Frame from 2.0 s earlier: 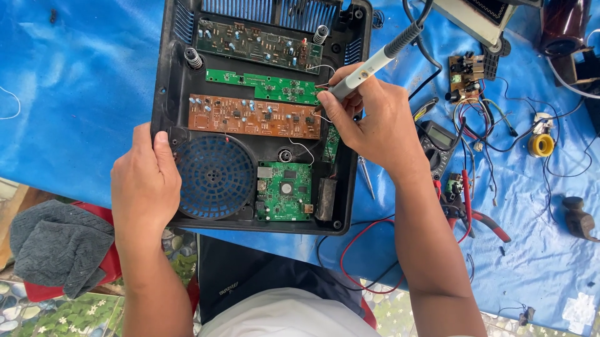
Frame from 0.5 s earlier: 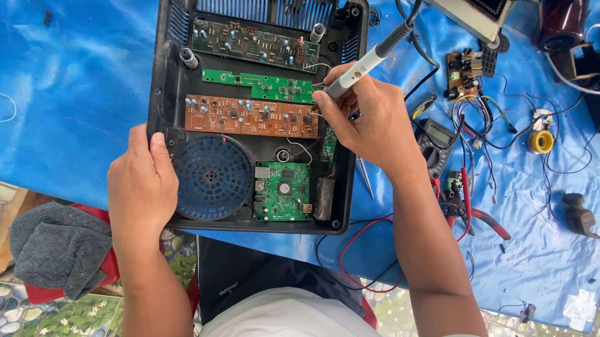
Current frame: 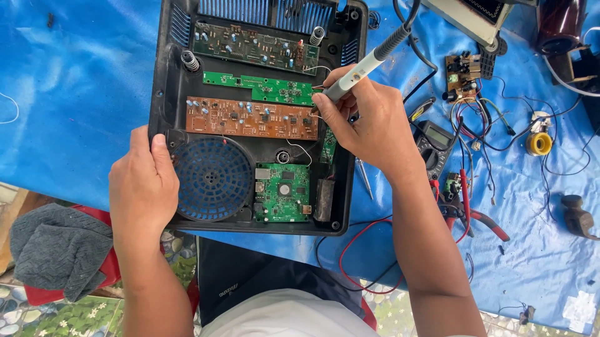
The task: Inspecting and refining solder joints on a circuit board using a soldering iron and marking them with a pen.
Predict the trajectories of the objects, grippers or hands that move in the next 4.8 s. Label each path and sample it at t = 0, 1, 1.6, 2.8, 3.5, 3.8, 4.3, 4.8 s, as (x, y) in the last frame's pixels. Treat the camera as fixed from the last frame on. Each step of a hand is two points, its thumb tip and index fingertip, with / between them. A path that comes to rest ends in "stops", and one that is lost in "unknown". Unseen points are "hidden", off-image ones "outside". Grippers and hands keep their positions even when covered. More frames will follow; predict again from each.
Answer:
grey and white soldering iron: (362, 69) (364, 72) (369, 69) (368, 73) (367, 75) (370, 75) (365, 82) (333, 102)
right hand: (317, 99)/(331, 98) (316, 97)/(320, 87) (321, 92)/(324, 82) (322, 94)/(325, 84) (322, 95)/(326, 85) (321, 95)/(326, 84) (313, 104)/(316, 91) (289, 126)/(289, 115)

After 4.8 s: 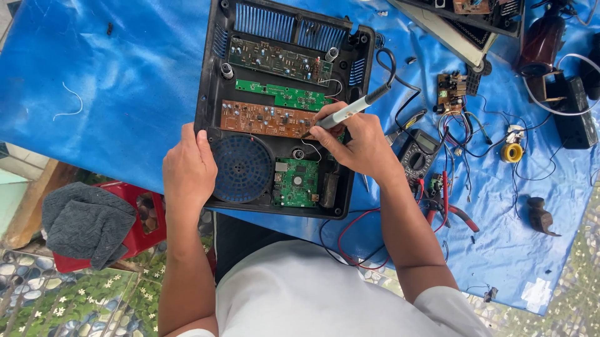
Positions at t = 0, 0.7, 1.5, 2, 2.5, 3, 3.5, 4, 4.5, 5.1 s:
grey and white soldering iron: (348, 111) (338, 120) stops

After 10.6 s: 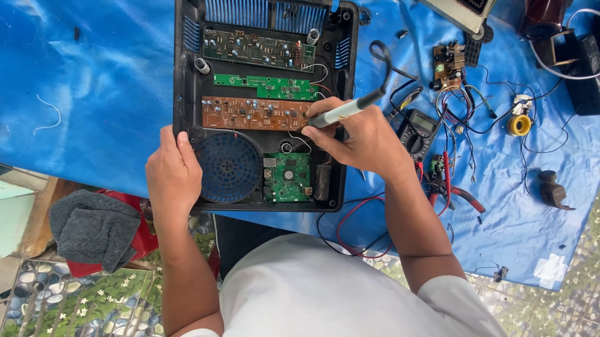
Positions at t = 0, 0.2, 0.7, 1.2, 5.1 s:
grey and white soldering iron: (341, 112) (350, 122) (335, 133) (330, 137) (366, 145)
left hand: (180, 136)/(185, 138) (180, 136)/(185, 136) (180, 136)/(186, 137) (180, 135)/(185, 136) (167, 108)/(169, 108)
right hand: (310, 129)/(306, 117) (316, 139)/(312, 130) (314, 152)/(310, 145) (312, 155)/(308, 148) (349, 158)/(344, 144)

